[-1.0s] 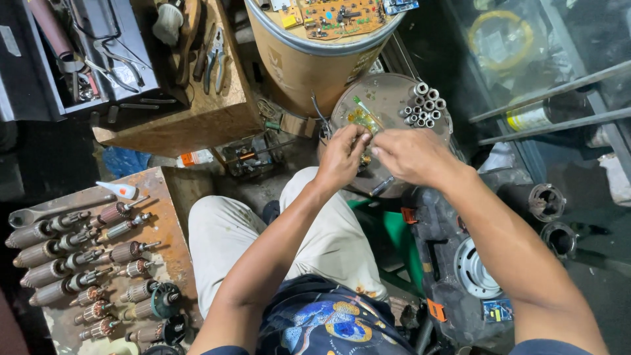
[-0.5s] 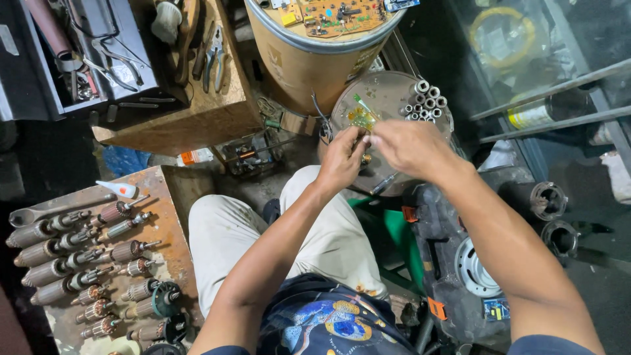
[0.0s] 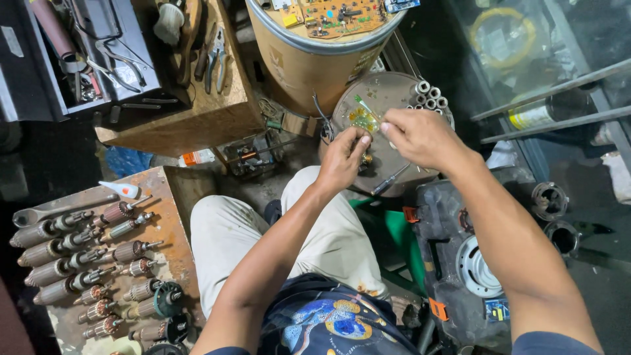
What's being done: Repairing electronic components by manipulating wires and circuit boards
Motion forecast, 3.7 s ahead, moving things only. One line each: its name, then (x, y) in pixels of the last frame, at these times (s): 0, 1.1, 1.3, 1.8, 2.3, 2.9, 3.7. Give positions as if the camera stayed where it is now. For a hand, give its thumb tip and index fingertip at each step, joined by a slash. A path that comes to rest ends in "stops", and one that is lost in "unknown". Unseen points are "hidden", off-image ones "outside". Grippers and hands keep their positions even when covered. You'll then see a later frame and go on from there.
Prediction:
thin wire strand: (377, 131) hidden hidden (356, 141) (347, 134) (328, 142) (320, 141)
left hand: (366, 140)/(370, 144) (310, 163)/(309, 158) (304, 168)/(304, 154) (326, 159)/(331, 142) (332, 129)/(327, 138) (323, 137)/(311, 144) (298, 142)/(293, 147)
right hand: (388, 133)/(393, 136) (401, 126)/(408, 129) (399, 127)/(401, 132) (385, 136)/(374, 142) (363, 136)/(354, 129) (336, 139)/(331, 136) (348, 132)/(332, 117)

